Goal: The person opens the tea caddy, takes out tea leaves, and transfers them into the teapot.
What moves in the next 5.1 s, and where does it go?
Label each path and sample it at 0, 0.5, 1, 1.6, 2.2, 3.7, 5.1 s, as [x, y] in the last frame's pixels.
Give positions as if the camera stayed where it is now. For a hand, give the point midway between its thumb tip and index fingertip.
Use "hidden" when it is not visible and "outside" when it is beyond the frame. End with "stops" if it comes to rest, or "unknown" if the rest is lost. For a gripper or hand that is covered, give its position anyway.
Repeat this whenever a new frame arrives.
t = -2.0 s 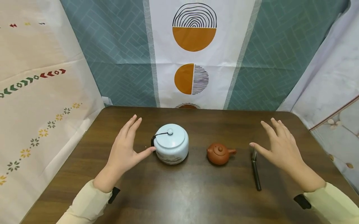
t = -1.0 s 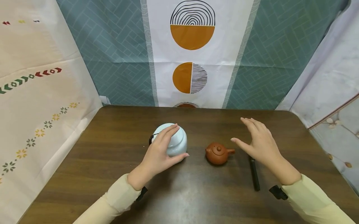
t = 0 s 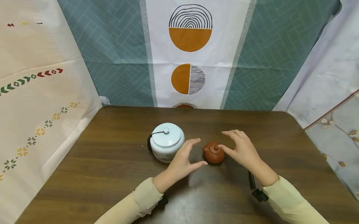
brown clay teapot lid: [215, 148] [215, 148] [215, 148] [214, 148] [214, 148] [220, 165] [215, 185]
left hand: [202, 152] [204, 151] [204, 149] [209, 149] stops
right hand: [220, 140] [216, 144] [214, 147] [213, 148] [213, 148] [220, 166] [214, 188]

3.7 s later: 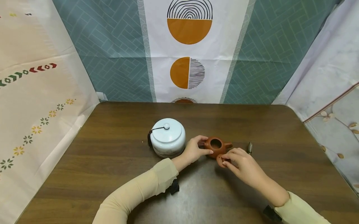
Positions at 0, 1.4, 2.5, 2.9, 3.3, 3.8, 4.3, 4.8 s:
brown clay teapot lid: [222, 161] [216, 181] stops
left hand: [209, 145] [209, 145] [204, 144] [192, 137] [174, 124] [164, 121] [166, 124] [168, 125]
right hand: [221, 162] [215, 183] [212, 169] [210, 156] [201, 145] [187, 137] [177, 134] [176, 133]

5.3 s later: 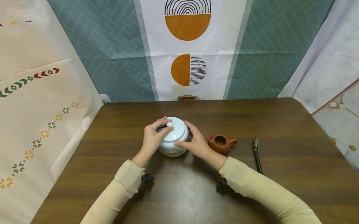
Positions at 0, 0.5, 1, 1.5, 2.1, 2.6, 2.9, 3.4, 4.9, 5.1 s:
pale blue tea caddy lid with tassel: [172, 128] [172, 128] [172, 127] [173, 127] [173, 126] [171, 125] [169, 126] [163, 124] [122, 142] [126, 144]
left hand: [170, 124] [170, 124] [171, 123] [171, 123] [169, 121] [168, 121] [166, 122] [161, 119] [122, 139] [126, 141]

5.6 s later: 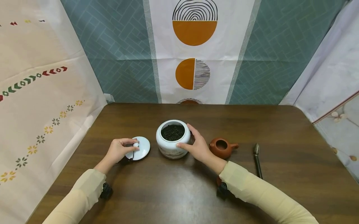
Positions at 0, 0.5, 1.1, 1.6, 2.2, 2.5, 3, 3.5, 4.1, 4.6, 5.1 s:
left hand: [137, 146] [138, 146] [138, 146] [138, 136] [145, 133] [151, 132] [157, 134] [161, 136] unknown
right hand: [181, 134] [181, 134] [181, 134] [186, 130] [213, 140] [229, 147] [249, 159] [257, 168] [261, 172] [265, 169] [270, 167]

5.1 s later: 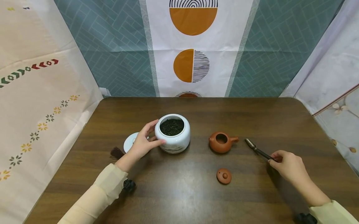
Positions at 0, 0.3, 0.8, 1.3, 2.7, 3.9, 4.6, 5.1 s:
dark-handled metal tea scoop: [261, 152] [266, 151] [268, 146] [270, 142] [262, 122] [208, 114] [186, 116] [179, 115]
right hand: [270, 161] [273, 158] [275, 151] [278, 145] [276, 122] [220, 105] [192, 107] [182, 109]

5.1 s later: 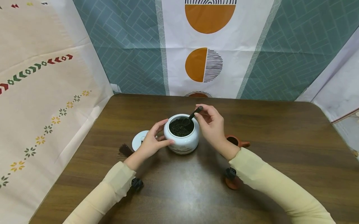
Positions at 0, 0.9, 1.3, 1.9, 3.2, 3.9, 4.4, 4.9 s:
dark-handled metal tea scoop: [192, 116] [191, 120] [190, 121] [193, 121] [225, 117] [258, 131] [259, 135] [254, 134]
scoopful of dark tea leaves: hidden hidden [180, 130] [180, 129] [206, 122] [237, 133] [239, 138] [236, 141]
right hand: [193, 110] [192, 114] [195, 113] [200, 114] [238, 109] [270, 126] [271, 129] [263, 129]

